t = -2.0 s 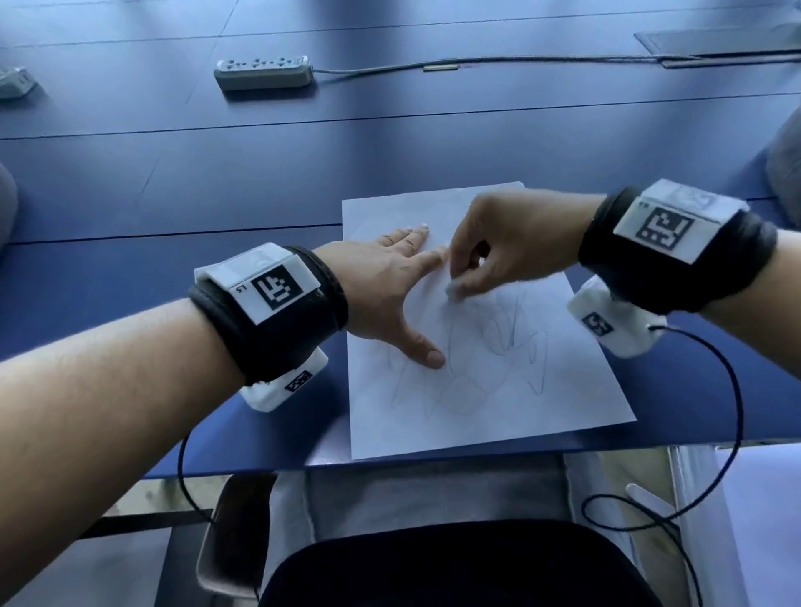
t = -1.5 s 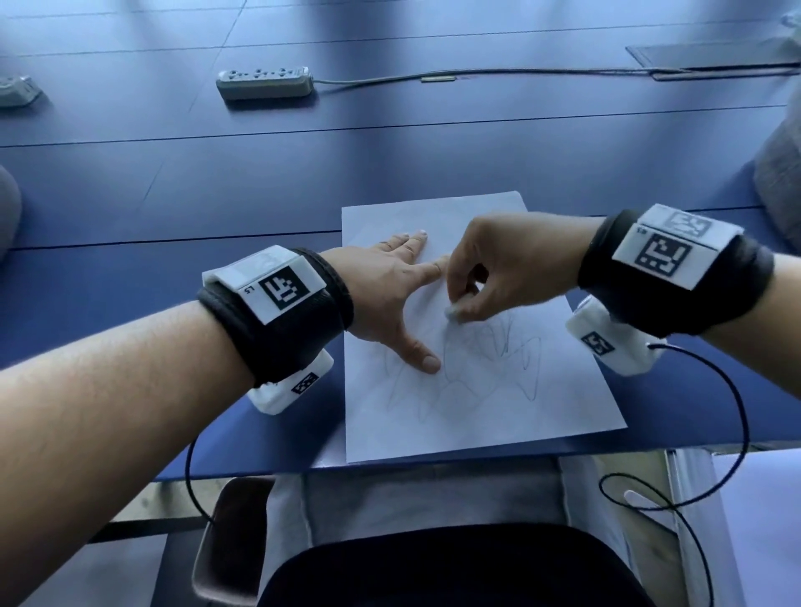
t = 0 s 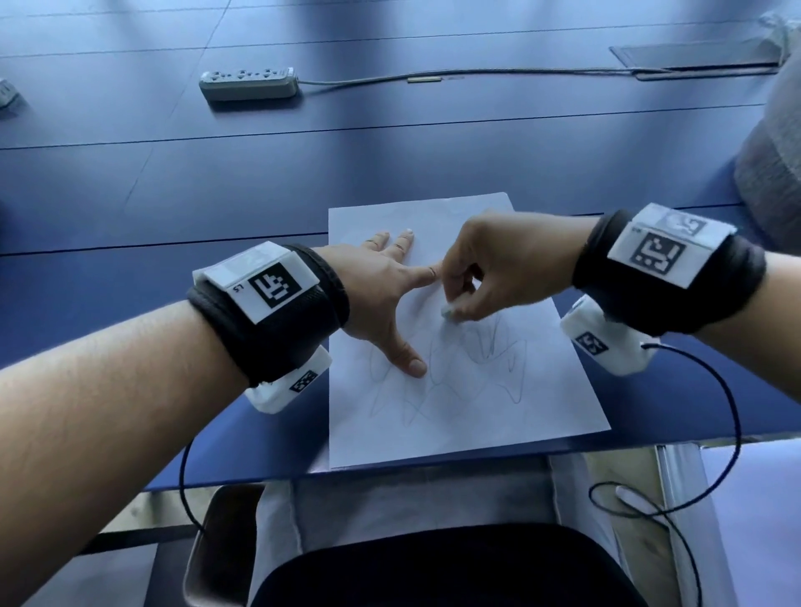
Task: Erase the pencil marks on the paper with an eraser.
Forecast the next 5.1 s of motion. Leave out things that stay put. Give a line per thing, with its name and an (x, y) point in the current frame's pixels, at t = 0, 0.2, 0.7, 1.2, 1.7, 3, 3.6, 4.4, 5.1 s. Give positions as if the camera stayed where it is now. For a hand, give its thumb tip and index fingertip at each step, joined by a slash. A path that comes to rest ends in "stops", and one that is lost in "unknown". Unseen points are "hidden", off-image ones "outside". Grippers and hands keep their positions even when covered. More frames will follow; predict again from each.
small white eraser: (447, 312) (456, 299) (465, 274) (472, 289) (482, 311) (495, 295) (503, 280) (488, 320) (478, 232)
left hand: (426, 375)/(446, 260) (426, 376)/(448, 256) (427, 377)/(450, 256) (426, 378)/(451, 256) (425, 379)/(450, 256) (461, 354)/(478, 254) (462, 354)/(482, 254) (465, 362)/(478, 260) (542, 426)/(512, 296)
right hand: (446, 309)/(464, 307) (451, 296)/(468, 294) (460, 277)/(476, 273) (465, 292)/(483, 287) (474, 308)/(496, 303) (483, 299)/(500, 293) (493, 286)/(511, 282) (480, 317)/(500, 311) (478, 234)/(488, 241)

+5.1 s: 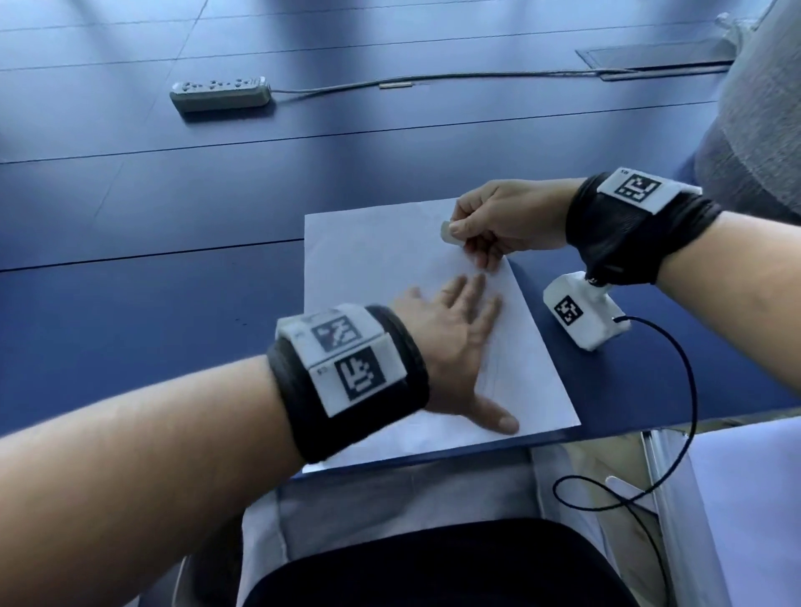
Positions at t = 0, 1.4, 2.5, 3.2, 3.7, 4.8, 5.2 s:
small white eraser: (449, 232) (448, 231) (448, 231) (447, 231) (418, 258) (351, 388) (357, 375)
left hand: (516, 420)/(485, 294) (404, 418)/(319, 328) (431, 353)/(328, 339) (396, 371)/(315, 268) (351, 399)/(354, 280) (352, 420)/(354, 290) (351, 423)/(352, 277)
right hand: (450, 233)/(459, 241) (453, 231)/(461, 238) (452, 231)/(459, 240) (450, 232)/(460, 239) (413, 263)/(434, 261) (343, 394)/(358, 388) (356, 377)/(368, 371)

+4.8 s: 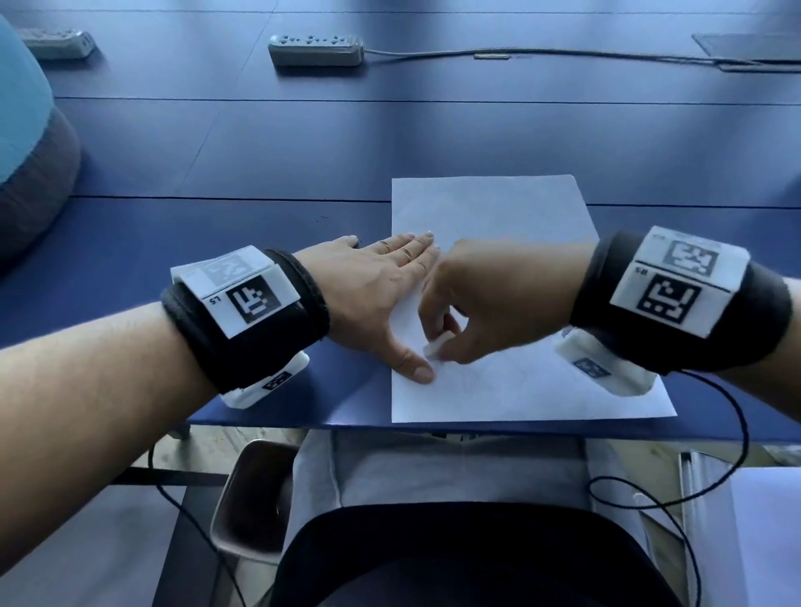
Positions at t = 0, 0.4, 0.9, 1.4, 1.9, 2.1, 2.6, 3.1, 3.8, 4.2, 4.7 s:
small white eraser: (437, 348) (443, 337) (461, 308) (448, 301) (471, 336) (471, 317) (478, 289) (481, 276) (466, 285) (493, 336) (498, 283)
left hand: (436, 379)/(437, 257) (433, 382)/(438, 244) (435, 382)/(448, 247) (436, 383)/(449, 252) (432, 382)/(446, 246) (435, 382)/(446, 247) (435, 381)/(446, 246) (472, 356)/(448, 264) (484, 361)/(480, 249) (489, 368)/(495, 248) (488, 366)/(493, 245)
right hand: (429, 353)/(444, 349) (442, 339)/(454, 334) (462, 308)/(473, 308) (443, 304)/(462, 302) (464, 331)/(479, 324) (464, 315)/(478, 309) (467, 296)/(485, 291) (473, 276)/(483, 273) (460, 289)/(464, 288) (487, 332)/(504, 329) (488, 282)/(508, 280)

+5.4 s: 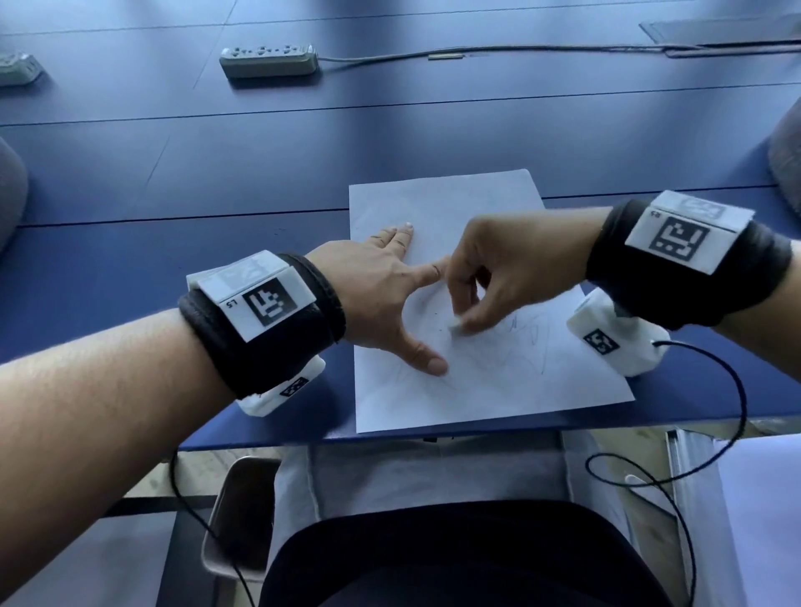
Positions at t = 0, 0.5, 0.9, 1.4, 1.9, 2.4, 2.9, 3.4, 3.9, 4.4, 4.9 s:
small white eraser: (457, 329) (469, 283) (446, 320) (482, 278) (478, 278) (457, 302) (480, 306) (490, 296) (501, 325) (496, 282) (504, 326)
left hand: (451, 371)/(458, 254) (450, 370)/(458, 249) (451, 371)/(457, 261) (451, 369)/(459, 247) (480, 363)/(470, 244) (479, 361)/(468, 244) (481, 370)/(476, 244) (484, 371)/(489, 246) stops
right hand: (450, 328)/(469, 320) (462, 284)/(482, 278) (441, 322)/(456, 316) (470, 285)/(492, 278) (469, 282)/(483, 280) (454, 302)/(457, 295) (474, 307)/(491, 307) (479, 297)/(498, 295) (494, 325)/(514, 318) (489, 282)/(509, 278) (492, 321)/(510, 315)

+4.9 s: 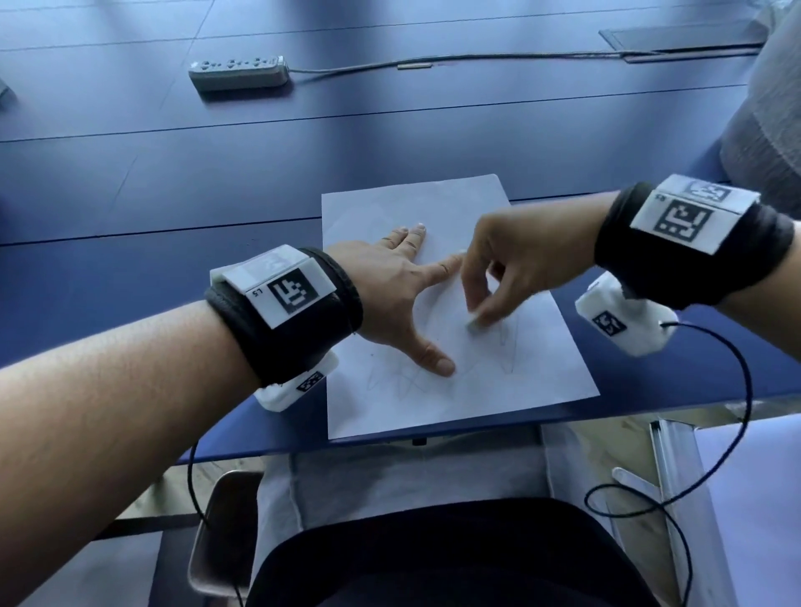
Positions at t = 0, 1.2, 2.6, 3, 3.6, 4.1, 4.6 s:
small white eraser: (476, 325) (477, 291) (482, 239) stops
left hand: (457, 373)/(464, 249) (457, 373)/(464, 249) (471, 346)/(438, 257) (505, 423)/(418, 293) (539, 452)/(472, 320) (515, 404)/(410, 350) (531, 370)/(444, 297)
right hand: (464, 321)/(481, 314) (466, 294)/(486, 289) (479, 246)/(491, 251) (478, 243)/(488, 251) (477, 246)/(485, 251) (476, 245)/(486, 251) (481, 238)/(489, 249)

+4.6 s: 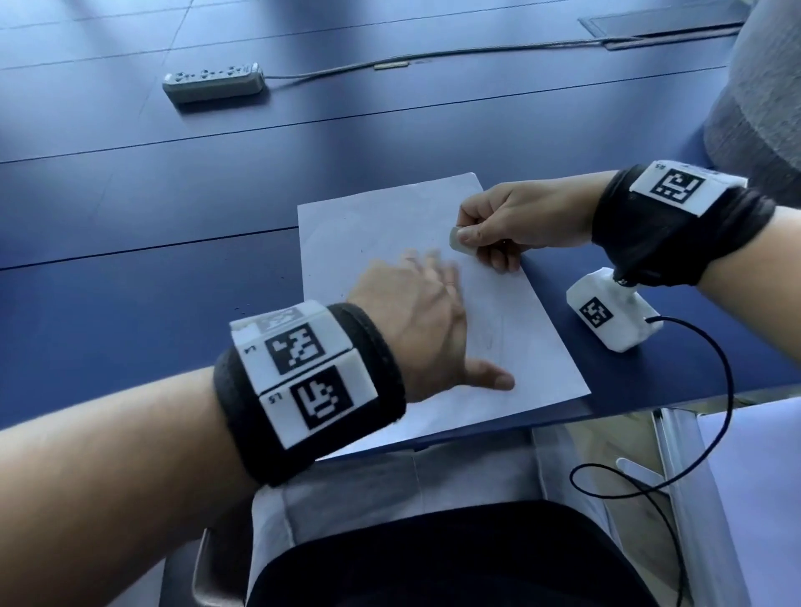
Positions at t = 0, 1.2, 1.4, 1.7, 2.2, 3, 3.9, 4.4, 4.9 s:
small white eraser: (458, 238) (457, 241) (457, 240) (457, 240) (458, 237) (453, 242) (364, 334) (377, 365) (388, 315)
white paper sheet with pencil scribbles: (419, 304) (419, 304) (419, 304) (419, 304) (419, 304) (418, 305) (416, 279) stops
left hand: (512, 375)/(425, 302) (412, 483)/(355, 332) (435, 484)/(396, 334) (444, 447)/(381, 296) (486, 383)/(456, 268) (370, 407)/(373, 268) (365, 418)/(384, 271) (363, 418)/(378, 265) (364, 417)/(370, 259)
right hand: (460, 241)/(468, 251) (459, 245)/(466, 252) (457, 246)/(466, 254) (458, 245)/(467, 253) (458, 241)/(466, 251) (451, 247)/(464, 251) (355, 339)/(363, 329) (373, 370)/(389, 358) (380, 318)/(400, 308)

